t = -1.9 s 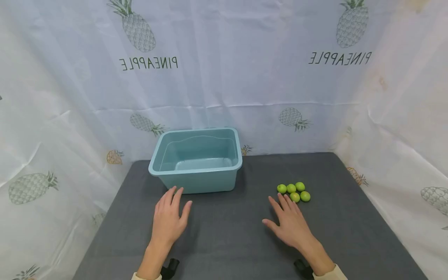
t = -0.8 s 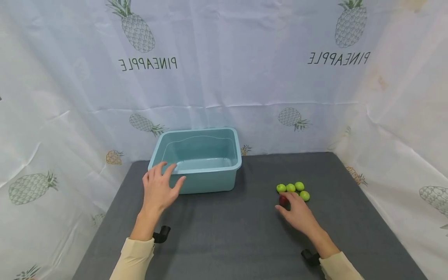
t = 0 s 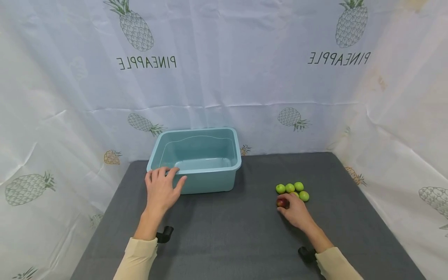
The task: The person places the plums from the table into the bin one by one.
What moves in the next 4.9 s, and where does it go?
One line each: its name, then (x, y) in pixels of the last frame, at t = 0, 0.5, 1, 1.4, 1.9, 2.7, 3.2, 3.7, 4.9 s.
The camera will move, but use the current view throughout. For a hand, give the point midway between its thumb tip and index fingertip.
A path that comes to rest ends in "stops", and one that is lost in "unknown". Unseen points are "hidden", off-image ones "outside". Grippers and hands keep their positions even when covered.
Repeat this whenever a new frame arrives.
light blue plastic bin: (195, 159) (195, 160) (198, 162) (199, 164) (204, 166) (206, 169) (210, 173) (214, 175) (220, 181)
red plum: (283, 203) (281, 204) (281, 205) (281, 205) (281, 206) (282, 205) (280, 203) (280, 200) (285, 186)
left hand: (180, 175) (179, 175) (181, 178) (183, 181) (186, 184) (190, 188) (194, 193) (198, 196) (203, 204)
right hand: (280, 206) (279, 206) (279, 208) (279, 207) (279, 209) (280, 208) (279, 205) (280, 201) (285, 188)

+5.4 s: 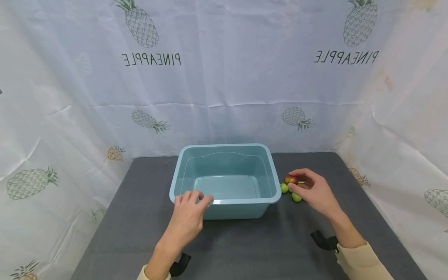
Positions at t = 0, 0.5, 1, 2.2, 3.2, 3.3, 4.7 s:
light blue plastic bin: (225, 181) (228, 183) (230, 185) (231, 186) (231, 186) (231, 186) (233, 191)
red plum: (291, 180) (293, 175) (293, 170) (284, 166) (274, 163) (273, 163) (244, 156)
left hand: (209, 206) (211, 209) (213, 212) (192, 193) (186, 183) (185, 184) (186, 189)
right hand: (290, 182) (292, 178) (293, 172) (282, 169) (272, 167) (271, 165) (239, 159)

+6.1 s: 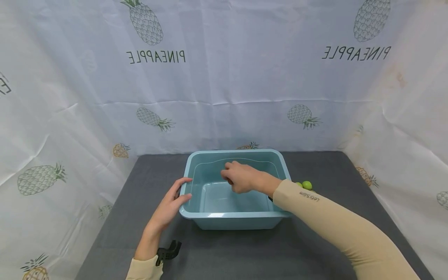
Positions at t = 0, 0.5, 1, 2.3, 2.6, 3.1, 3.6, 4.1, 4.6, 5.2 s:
red plum: (230, 180) (219, 185) (208, 191) stops
right hand: (231, 185) (227, 191) (225, 186) (268, 158) (285, 156) (304, 163) (311, 175) (317, 184) (316, 192) (315, 195)

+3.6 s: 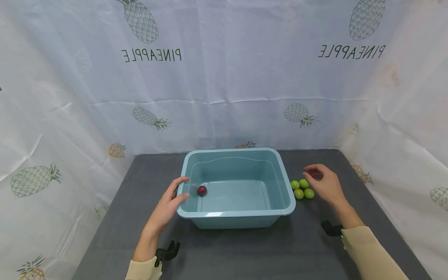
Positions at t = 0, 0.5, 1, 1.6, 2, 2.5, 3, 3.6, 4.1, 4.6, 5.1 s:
green plum: (309, 194) (309, 194) (309, 194) (309, 193) (309, 191) (308, 189) (307, 183) (304, 178) (299, 173) (294, 168) (289, 166)
right hand: (308, 173) (313, 183) (313, 190) (311, 193) (311, 192) (310, 188) (309, 183) (305, 179) (299, 175) (295, 170) (287, 170)

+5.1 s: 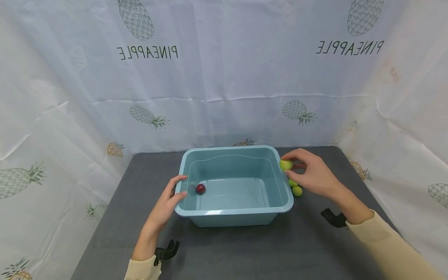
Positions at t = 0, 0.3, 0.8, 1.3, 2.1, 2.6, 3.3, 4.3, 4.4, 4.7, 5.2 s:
green plum: (286, 164) (281, 165) (270, 166) (258, 163) (243, 158) (233, 163) (217, 164) hidden hidden hidden (211, 184)
right hand: (284, 167) (280, 167) (269, 169) (258, 167) (247, 163) (239, 165) (223, 165) (219, 186) stops

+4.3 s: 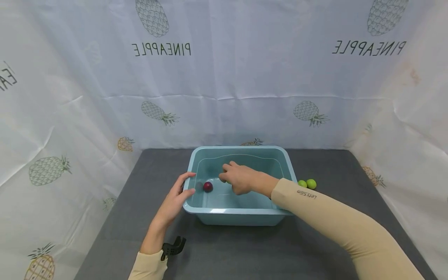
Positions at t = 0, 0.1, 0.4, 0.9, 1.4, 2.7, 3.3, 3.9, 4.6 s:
right hand: (228, 185) (228, 186) (228, 188) (227, 188) (232, 174) (286, 167) (304, 168) (313, 170) (315, 176)

